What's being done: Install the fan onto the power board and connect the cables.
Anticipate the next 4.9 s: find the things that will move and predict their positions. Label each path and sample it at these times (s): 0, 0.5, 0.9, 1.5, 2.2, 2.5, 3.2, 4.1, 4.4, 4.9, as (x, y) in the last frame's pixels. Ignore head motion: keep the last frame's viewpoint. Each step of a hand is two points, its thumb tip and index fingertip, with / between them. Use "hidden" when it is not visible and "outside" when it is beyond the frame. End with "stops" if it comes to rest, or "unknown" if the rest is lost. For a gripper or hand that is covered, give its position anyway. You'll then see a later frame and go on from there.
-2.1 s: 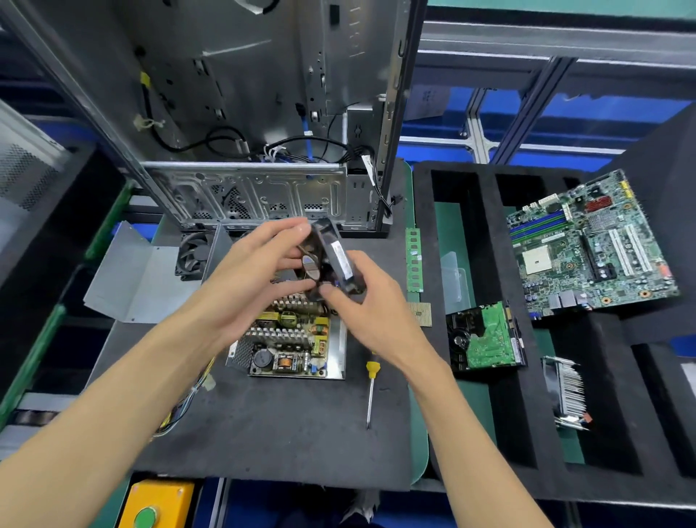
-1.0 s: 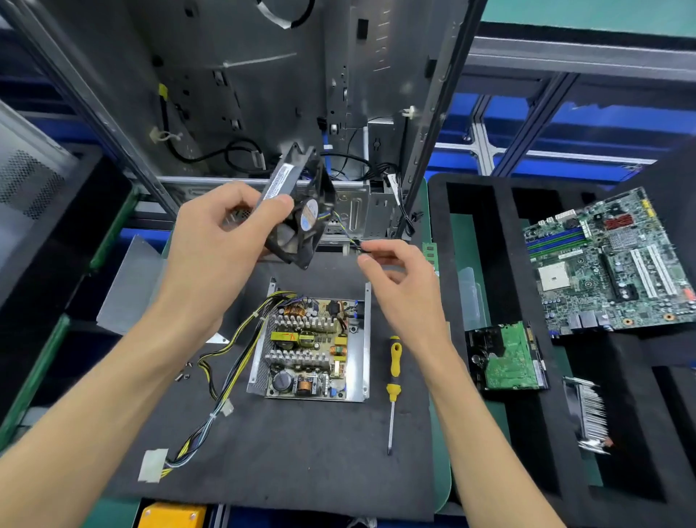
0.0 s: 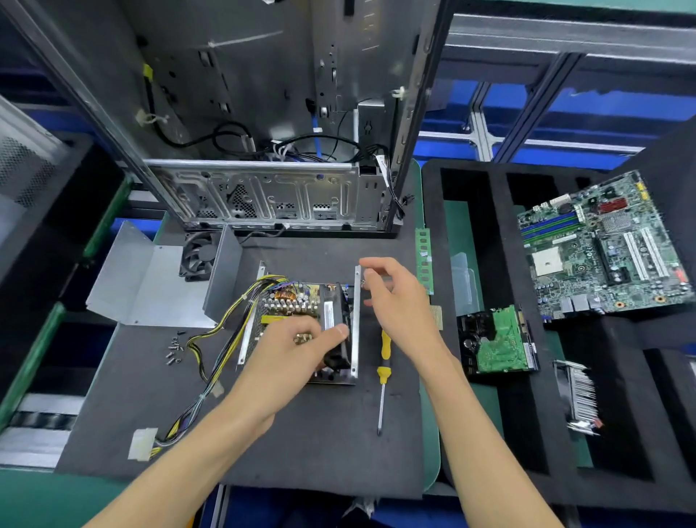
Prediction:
black fan with blue-white label and colored wires: (335, 327) (337, 335) (332, 325) (316, 255) (320, 304) (333, 329) (292, 291) (237, 283) (254, 322) (318, 308)
left hand: (344, 325)/(316, 358) (337, 332)/(321, 359) (327, 313)/(304, 343) (300, 260)/(288, 293) (306, 304)/(283, 332) (326, 332)/(318, 361) (262, 302)/(280, 317) (226, 307)/(265, 293) (227, 309)/(277, 300) (298, 303)/(298, 333)
right hand: (368, 269)/(358, 260) (368, 284)/(356, 279) (372, 287)/(359, 290) (382, 239)/(349, 251) (361, 250)/(359, 274) (352, 263)/(357, 283) (354, 229)/(362, 253) (325, 247)/(331, 274) (331, 225)/(344, 255) (331, 233)/(330, 260)

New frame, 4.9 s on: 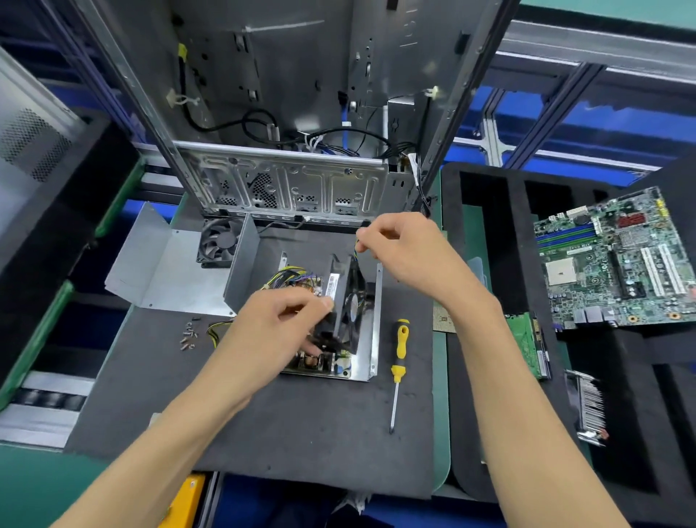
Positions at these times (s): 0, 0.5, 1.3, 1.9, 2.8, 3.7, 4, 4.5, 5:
black fan with blue-white label and colored wires: (345, 302) (350, 317) (358, 332) (357, 337) (362, 353) (358, 358) (360, 356) (360, 358) (361, 351)
left hand: (326, 296)/(324, 326) (330, 314)/(345, 343) (355, 327)/(345, 351) (354, 334)/(347, 349) (366, 333)/(357, 293) (357, 380)/(368, 293) (355, 380)/(367, 296) (354, 388)/(370, 302) (358, 381)/(370, 297)
right hand: (360, 228)/(358, 254) (365, 247)/(365, 273) (372, 260)/(372, 283) (376, 264)/(390, 280) (377, 275)/(391, 307) (384, 290)/(381, 304) (381, 291)/(381, 308) (387, 293)/(388, 310) (385, 286)/(385, 306)

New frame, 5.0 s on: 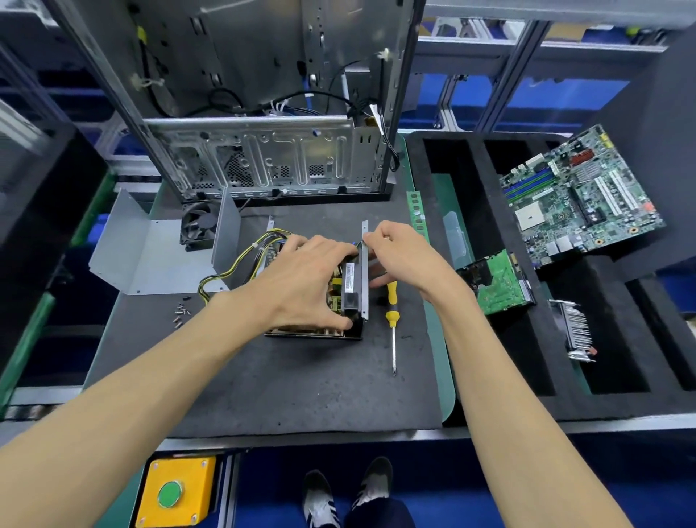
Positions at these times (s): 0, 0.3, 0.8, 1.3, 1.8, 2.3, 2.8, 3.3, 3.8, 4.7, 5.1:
black fan with blue-white label and colored wires: (351, 284) (354, 284) (345, 257) (356, 204) (478, 193) (477, 212) (472, 206) (464, 210) (455, 214) stops
dark gray fan with white connector: (200, 223) (200, 223) (200, 223) (200, 223) (200, 223) (200, 223) (200, 223) (200, 223) (200, 223) (203, 218) (168, 145)
left hand: (354, 324)/(354, 245) (353, 323)/(354, 244) (348, 298)/(345, 217) (369, 243)/(345, 149) (498, 218)/(497, 144) (489, 229)/(480, 182) (484, 216)/(476, 184) (476, 204)/(473, 168) (269, 198)/(289, 189) (191, 224)/(173, 223) (150, 149)/(121, 118)
right hand: (367, 233)/(370, 251) (359, 234)/(366, 253) (362, 204)/(368, 230) (377, 184)/(384, 207) (510, 202)/(495, 204) (518, 182)/(519, 207) (491, 196)/(482, 196) (476, 172)/(467, 171) (289, 166)/(289, 173) (216, 216)/(210, 204) (230, 147)/(229, 177)

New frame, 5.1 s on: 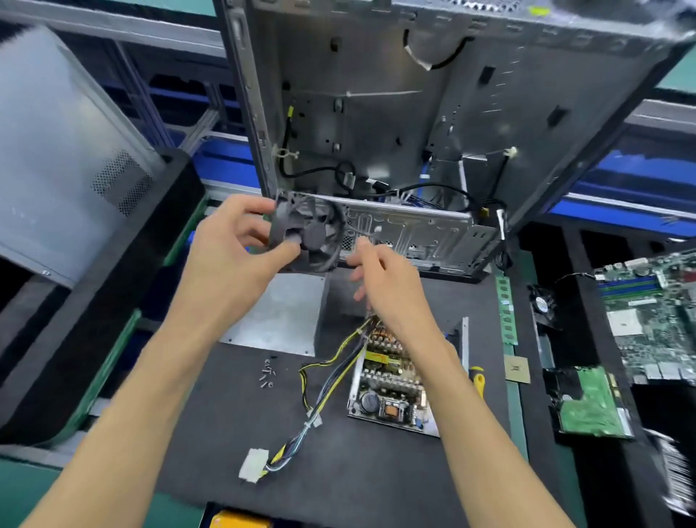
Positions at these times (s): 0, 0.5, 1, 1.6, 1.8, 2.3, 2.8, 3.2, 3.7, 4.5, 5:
dark gray fan with white connector: (308, 232) (451, 315) (475, 324) (458, 347) (444, 331) (461, 334) (449, 382) (444, 385) (444, 385) (451, 384) (449, 394)
left hand: (300, 244)/(281, 212) (424, 305)/(444, 306) (443, 316)/(486, 272) (467, 343)/(463, 303) (444, 303)/(462, 311) (506, 393)/(491, 296) (488, 453)/(463, 347) (482, 451)/(447, 357) (451, 433)/(452, 353) (453, 402)/(457, 338) (451, 320)/(454, 320)
right hand: (360, 237)/(351, 262) (475, 284)/(444, 280) (481, 337)/(497, 277) (485, 312)/(460, 353) (471, 334)/(464, 363) (476, 324)/(466, 339) (451, 308)/(443, 314) (445, 326)/(448, 326) (465, 310)/(449, 300) (458, 314)/(445, 309) (447, 336)/(442, 322)

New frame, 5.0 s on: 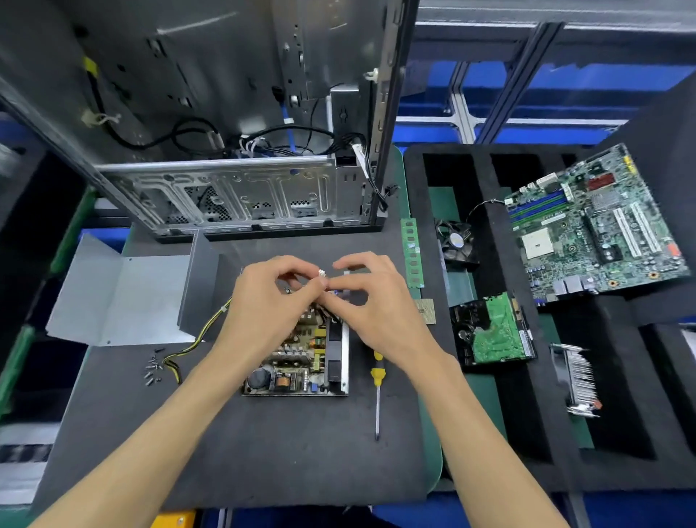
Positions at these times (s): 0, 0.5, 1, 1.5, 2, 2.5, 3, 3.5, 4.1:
left hand: (321, 278)/(322, 277) (321, 270)/(329, 273) (329, 282)/(336, 286) (334, 278)/(330, 278) (330, 292)/(319, 290) (318, 281)/(317, 286) (323, 279)/(318, 280) (318, 278)/(317, 287) (318, 276)/(317, 286)
right hand: (319, 295)/(315, 281) (330, 350)/(342, 263) stops

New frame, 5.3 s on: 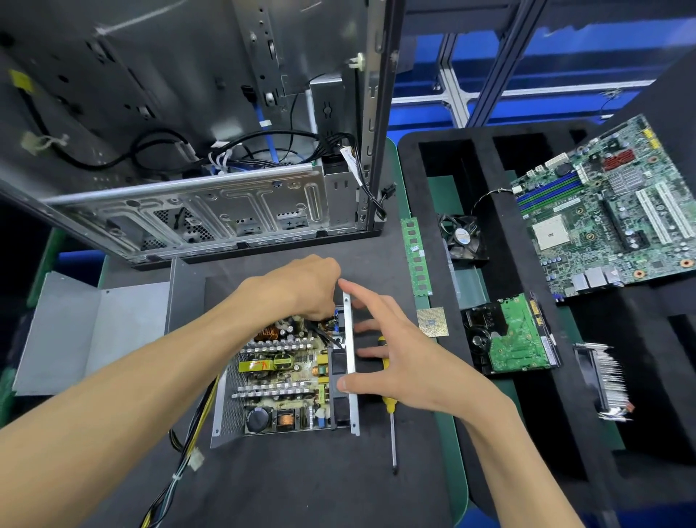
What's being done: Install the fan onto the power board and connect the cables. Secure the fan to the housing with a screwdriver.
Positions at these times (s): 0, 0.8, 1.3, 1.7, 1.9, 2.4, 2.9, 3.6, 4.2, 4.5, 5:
dark gray fan with white connector: (339, 385) (339, 385) (341, 382) (286, 399) (257, 402) (264, 419) hidden hidden hidden hidden hidden
open power supply with circuit board and cables: (286, 372) (286, 372) (290, 376) (268, 392) (272, 386) (297, 412) (276, 391) (262, 393) (268, 396) stops
yellow-handled screwdriver: (389, 404) (389, 404) (389, 404) (389, 404) (389, 404) (389, 404) (389, 404) (389, 404) (395, 375) (196, 382) (115, 374)
left hand: (312, 298)/(315, 300) (355, 344)/(322, 366) (362, 406)/(338, 398) (312, 423)/(301, 407) (278, 431)/(280, 408) (289, 458)/(299, 421) (210, 413)/(253, 405) (241, 436)/(255, 386) (186, 393)/(214, 388) (121, 423)/(140, 418) (140, 427)/(130, 431)
right hand: (334, 379)/(338, 280) (344, 334)/(341, 281) (347, 328)/(347, 278) (313, 347)/(324, 290) (304, 354)/(331, 288) (329, 352)/(293, 360) (277, 345)/(291, 306) (323, 330)/(302, 326) (379, 344)/(389, 355) (178, 357)/(189, 355) (103, 346)/(94, 354)

